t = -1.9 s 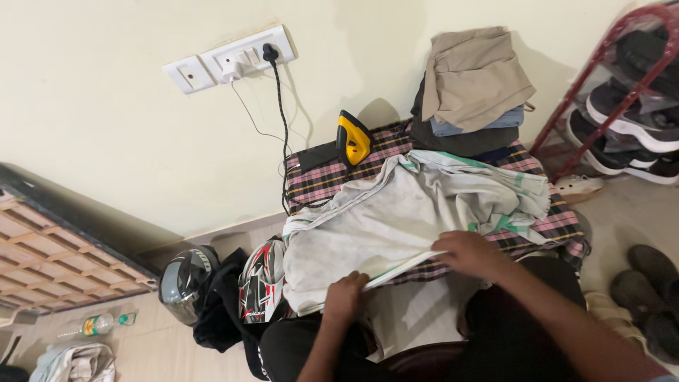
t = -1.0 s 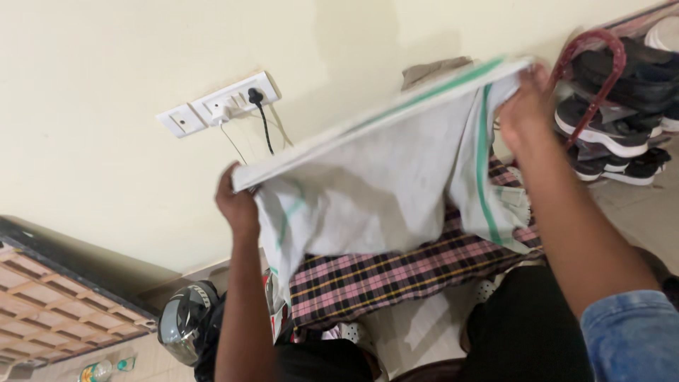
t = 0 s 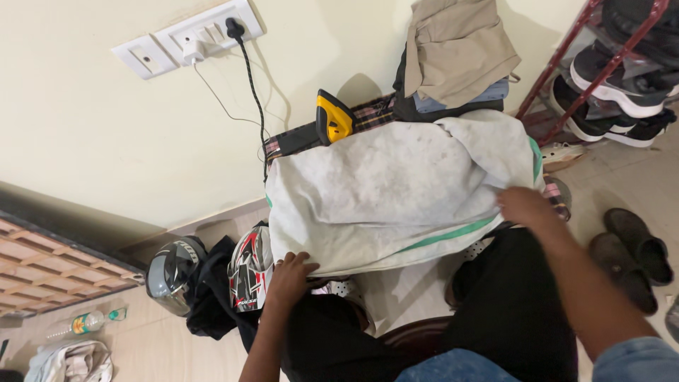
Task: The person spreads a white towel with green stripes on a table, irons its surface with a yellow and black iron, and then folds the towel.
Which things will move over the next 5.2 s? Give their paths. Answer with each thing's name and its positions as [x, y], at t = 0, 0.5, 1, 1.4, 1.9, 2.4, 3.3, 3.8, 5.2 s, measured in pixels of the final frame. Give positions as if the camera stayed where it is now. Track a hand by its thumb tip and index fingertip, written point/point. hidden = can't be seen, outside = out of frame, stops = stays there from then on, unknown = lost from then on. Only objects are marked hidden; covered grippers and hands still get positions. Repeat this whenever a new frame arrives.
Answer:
white towel with green stripes: [403, 191] [401, 196] [405, 219] [395, 204] [400, 214] [409, 215] [420, 238] [399, 197] [403, 206]
left hand: [318, 282]/[317, 265] [333, 268]/[334, 263] [342, 269]/[330, 273] [345, 228]/[339, 220] [324, 185]/[322, 176] [332, 210]/[323, 213] [314, 285]/[317, 275] [279, 183]/[277, 183] [354, 253]/[347, 254]
right hand: [505, 208]/[504, 207] [426, 234]/[425, 231] [428, 245]/[437, 243] [406, 196]/[404, 192] [409, 176]/[403, 168] [439, 174]/[429, 164] [483, 226]/[473, 212] [426, 133]/[424, 132] [414, 213]/[419, 184]

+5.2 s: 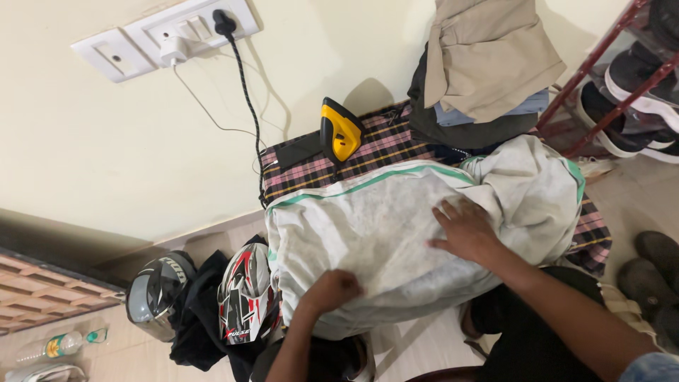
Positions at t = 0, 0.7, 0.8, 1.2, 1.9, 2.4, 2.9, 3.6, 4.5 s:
white towel with green stripes: [419, 236] [414, 232] [410, 227] [412, 235] [408, 230] [416, 217] [404, 232] [393, 231] [412, 225]
yellow and black iron: [341, 132] [341, 132] [341, 132] [341, 132] [341, 132] [337, 126] [363, 63] [416, 260] [382, 262]
left hand: [361, 290]/[353, 290] [352, 207]/[339, 190] [353, 202]/[336, 182] [354, 206]/[333, 187] [376, 249]/[358, 222] [383, 258]/[364, 220] [382, 257]/[364, 219] [361, 236]/[336, 208] [334, 214]/[325, 211]
right hand: [431, 243]/[436, 209] [402, 171]/[402, 151] [401, 169]/[404, 149] [389, 197]/[396, 181] [400, 256]/[416, 216] [315, 144]/[324, 148] [365, 86]/[365, 83] [420, 223]/[417, 238] [385, 233]/[388, 251]

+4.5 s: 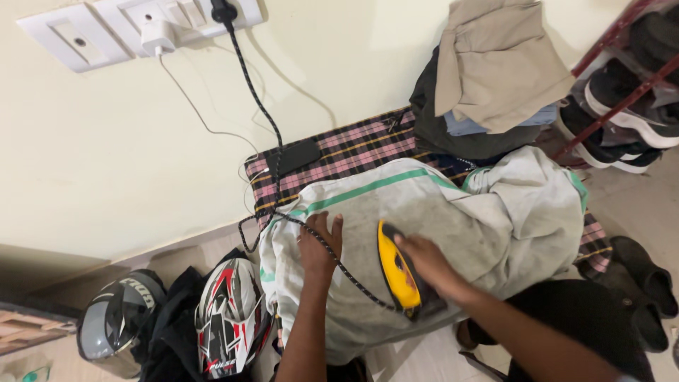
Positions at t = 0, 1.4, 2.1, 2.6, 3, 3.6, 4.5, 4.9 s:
white towel with green stripes: [424, 228] [420, 225] [425, 219] [439, 242] [434, 224] [440, 229] [431, 244] [420, 240]
yellow and black iron: [403, 272] [367, 242] [356, 212] [412, 227] [427, 272] [422, 224] [402, 185] [385, 184]
left hand: [339, 217]/[326, 214] [316, 219]/[305, 197] [310, 207]/[295, 193] [355, 248]/[342, 220] [366, 239]/[345, 214] [379, 179]/[369, 160] [362, 155]/[359, 157] [345, 163]/[338, 162]
right hand: [398, 238]/[399, 257] [353, 206]/[357, 227] [338, 175]/[349, 200] [407, 187]/[409, 212] [418, 232]/[424, 252] [413, 184]/[417, 206] [394, 146]/[396, 167] [373, 146]/[376, 166]

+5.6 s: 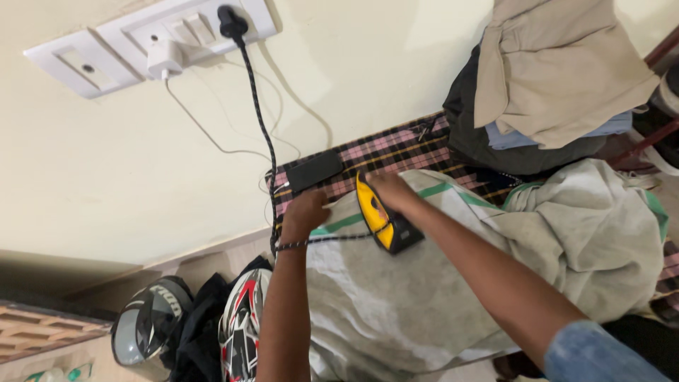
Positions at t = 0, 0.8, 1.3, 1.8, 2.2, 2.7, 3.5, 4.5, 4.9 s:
white towel with green stripes: [440, 274] [454, 263] [450, 266] [469, 265] [468, 268] [429, 269] [441, 260] [455, 269] [450, 249]
yellow and black iron: [384, 214] [359, 232] [425, 202] [424, 276] [432, 341] [459, 279] [379, 136] [373, 136] [373, 136]
left hand: [327, 209]/[325, 202] [311, 204]/[309, 207] [307, 215]/[305, 215] [346, 243]/[346, 231] [352, 263]/[347, 254] [349, 270]/[367, 263] [343, 232]/[338, 224] [333, 238]/[321, 228] [331, 200]/[324, 193]
right hand: [368, 179]/[372, 200] [339, 194]/[348, 212] [413, 158]/[418, 177] [405, 234]/[409, 251] [409, 300]/[420, 314] [438, 237]/[444, 253] [351, 165]/[359, 159] [480, 194]/[483, 190] [489, 148]/[493, 135]

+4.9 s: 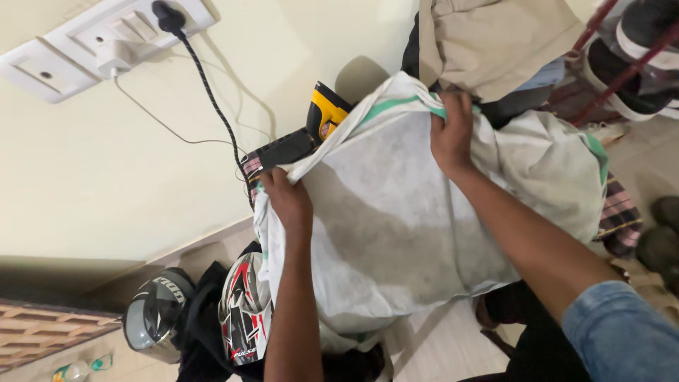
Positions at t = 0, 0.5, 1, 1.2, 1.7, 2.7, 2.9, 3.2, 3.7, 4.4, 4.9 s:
white towel with green stripes: [414, 212] [419, 223] [418, 223] [419, 225] [415, 211] [418, 209] [416, 207] [430, 196] [417, 217] [428, 239] [417, 223]
yellow and black iron: [328, 111] [328, 111] [328, 111] [328, 111] [328, 111] [328, 111] [328, 111] [335, 108] [354, 87] [458, 92] [474, 265]
left hand: [295, 177]/[287, 171] [328, 211]/[310, 181] [333, 217]/[313, 200] [325, 214]/[308, 203] [285, 176]/[282, 162] [364, 269]/[339, 234] [382, 270]/[353, 239] [377, 262]/[344, 229] [380, 267]/[342, 228] [326, 219]/[327, 214] [328, 205]/[336, 199]
right hand: [437, 110]/[438, 96] [416, 196]/[427, 160] [410, 180]/[410, 169] [415, 172]/[418, 173] [405, 148]/[401, 132] [443, 257]/[427, 209] [371, 215]/[374, 193] [310, 136]/[323, 124] [340, 99]/[345, 93] [555, 99]/[498, 104] [500, 203]/[478, 232]

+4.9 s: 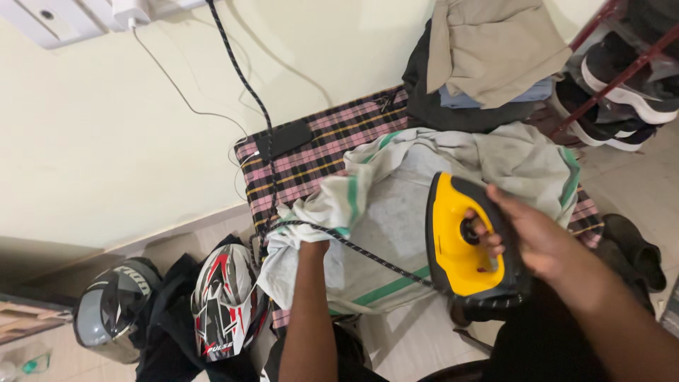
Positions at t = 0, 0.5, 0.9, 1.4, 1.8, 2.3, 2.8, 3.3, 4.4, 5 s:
white towel with green stripes: [408, 218] [402, 215] [418, 206] [429, 204] [441, 207] [438, 201] [438, 202] [429, 211] [432, 192] [442, 191]
yellow and black iron: [472, 244] [433, 233] [427, 262] [425, 253] [417, 233] [432, 276] [430, 225] [427, 262] [424, 223] [415, 213]
left hand: [328, 196]/[334, 193] [336, 218]/[348, 219] [316, 272]/[322, 282] [337, 267]/[346, 259] [311, 290]/[297, 267] [375, 205]/[356, 184] [378, 158]/[383, 143] [355, 189]/[347, 173] [336, 172]/[329, 159] [358, 291]/[355, 285]
right hand: [494, 189]/[474, 216] [423, 198]/[422, 217] [417, 232]/[421, 254] [411, 222]/[418, 244] [402, 198]/[406, 219] [418, 248]/[426, 266] [416, 196]/[424, 218] [413, 242]/[424, 261] [410, 198]/[420, 215] [400, 179]/[410, 199]

